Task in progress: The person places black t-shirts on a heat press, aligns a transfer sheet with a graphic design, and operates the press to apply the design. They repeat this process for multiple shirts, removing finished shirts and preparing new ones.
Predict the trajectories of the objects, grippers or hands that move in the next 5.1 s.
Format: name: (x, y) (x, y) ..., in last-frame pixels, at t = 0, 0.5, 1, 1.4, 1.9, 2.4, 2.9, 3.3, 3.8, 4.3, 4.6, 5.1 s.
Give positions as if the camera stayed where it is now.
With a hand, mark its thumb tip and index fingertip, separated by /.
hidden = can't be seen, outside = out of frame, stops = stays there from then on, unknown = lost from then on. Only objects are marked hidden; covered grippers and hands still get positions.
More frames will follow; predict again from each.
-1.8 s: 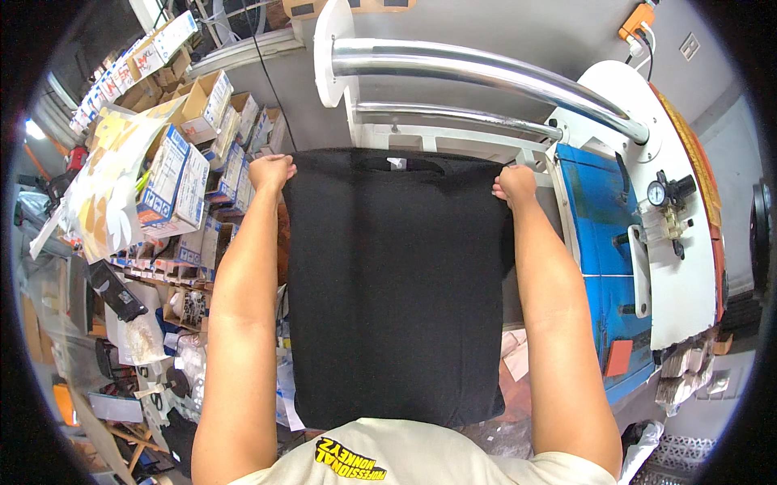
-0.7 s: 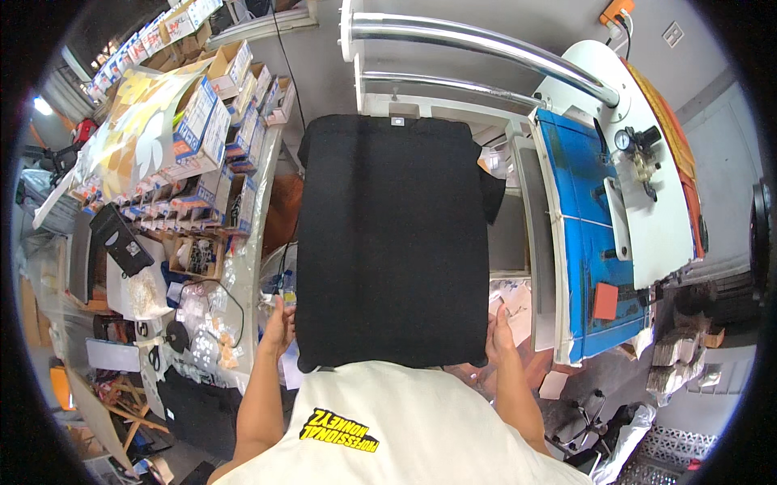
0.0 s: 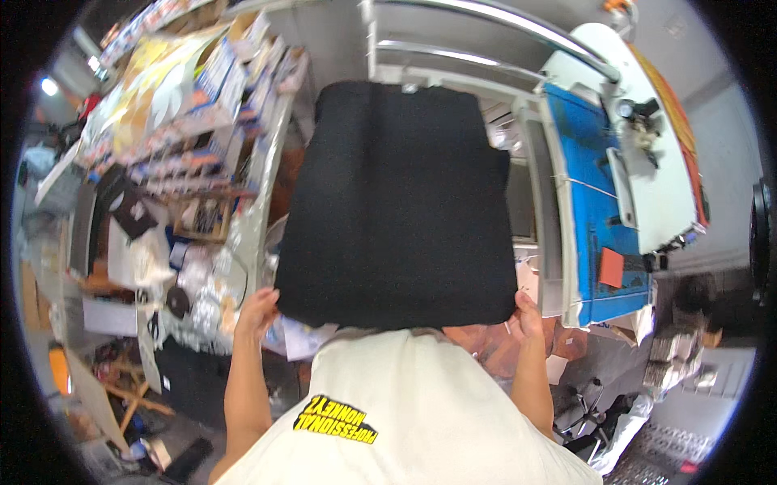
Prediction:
left hand: (276, 291)/(279, 290) (281, 290)/(288, 288) (276, 292)/(284, 281) (286, 257)/(302, 258) (285, 269)/(289, 271) (291, 272)/(300, 273) (291, 185)/(328, 196) (287, 126)/(297, 128) (300, 129)/(307, 128) (288, 138)/(291, 138) (297, 132)/(307, 131) (296, 253)/(309, 261)
right hand: (518, 291)/(511, 287) (524, 292)/(515, 290) (518, 293)/(512, 292) (510, 261)/(497, 263) (518, 273)/(511, 274) (515, 271)/(510, 275) (510, 192)/(478, 199) (513, 150)/(507, 151) (522, 158)/(514, 159) (507, 150)/(501, 154) (507, 151)/(510, 157) (501, 269)/(486, 273)

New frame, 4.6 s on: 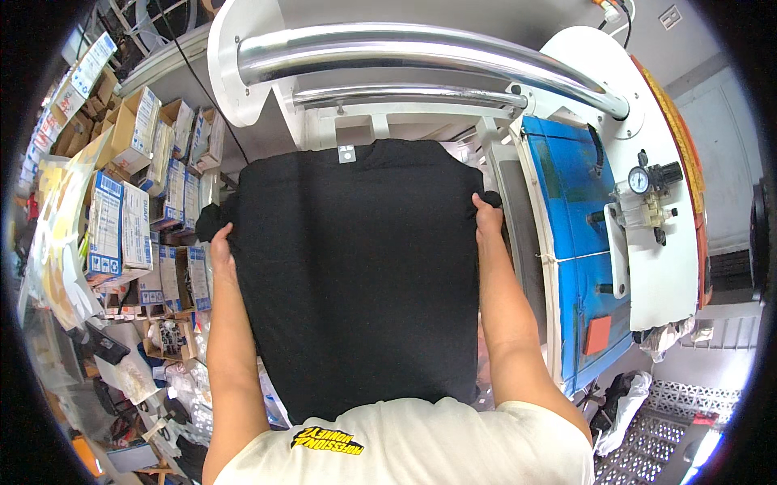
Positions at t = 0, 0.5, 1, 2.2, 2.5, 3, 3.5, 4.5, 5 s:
black t-shirt: (358, 273) (361, 280) (369, 300) (363, 287) stops
small graphic transfer sheet: hidden hidden hidden hidden hidden hidden (186, 375) (416, 246) (416, 241)
left hand: (230, 221)/(241, 215) (268, 359)/(283, 356) (264, 400)/(271, 391) (227, 398)/(227, 393) (211, 379)/(204, 377) (215, 378)/(201, 371) (187, 371)/(184, 370) (341, 179)/(348, 174) (389, 165)/(404, 152)
right hand: (473, 193)/(477, 194) (480, 332)/(465, 333) (497, 347)/(488, 343) (430, 342)/(438, 320) (428, 347)/(437, 324) (425, 351)/(434, 327) (430, 361)/(432, 347) (425, 234)/(431, 232) (440, 234)/(444, 221)

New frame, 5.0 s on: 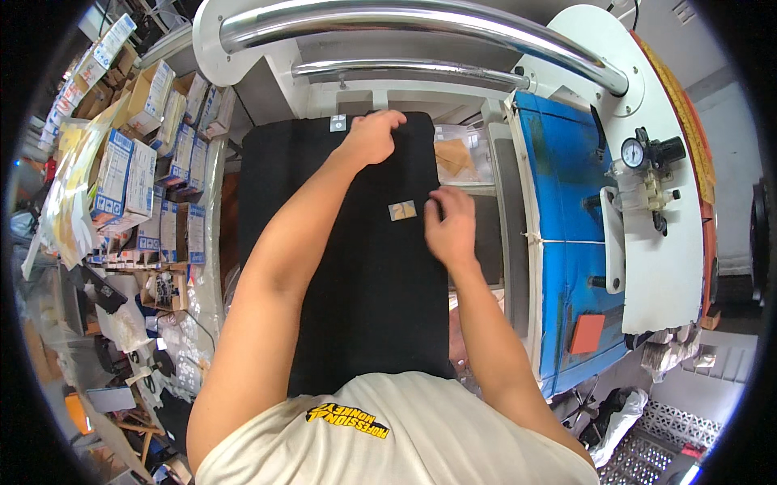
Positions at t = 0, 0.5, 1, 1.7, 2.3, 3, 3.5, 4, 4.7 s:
small graphic transfer sheet: (402, 210) (397, 181) (393, 181) (391, 184) (390, 184) stops
left hand: (382, 135)/(399, 124) (378, 207)/(387, 189) (376, 208)/(382, 188) unknown
right hand: (426, 205)/(433, 193) (394, 205)/(411, 179) (395, 210)/(410, 184) (396, 213)/(406, 187) (397, 212)/(403, 187) (395, 209)/(406, 184) (465, 184)/(439, 185) (473, 193)/(470, 195) (396, 218)/(403, 189)

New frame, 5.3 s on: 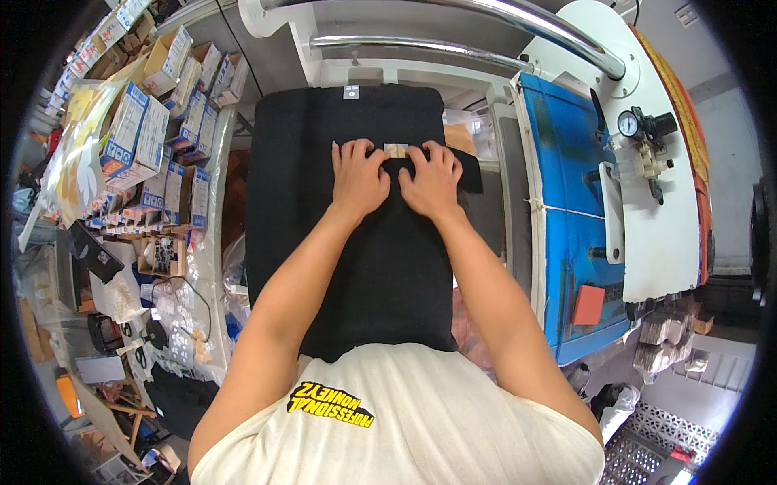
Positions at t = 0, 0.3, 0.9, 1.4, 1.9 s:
blue and white heat press head: (607, 210) (607, 210) (604, 197) (601, 197) (527, 215)
left hand: (381, 168)/(384, 154) (378, 161)/(380, 149) (379, 160)/(379, 148) (381, 159)/(383, 146) (324, 163)/(322, 148)
right hand: (404, 172)/(413, 151) (462, 177)/(466, 166) (637, 285)/(637, 285) (631, 289)/(632, 289) (534, 325)/(559, 314)

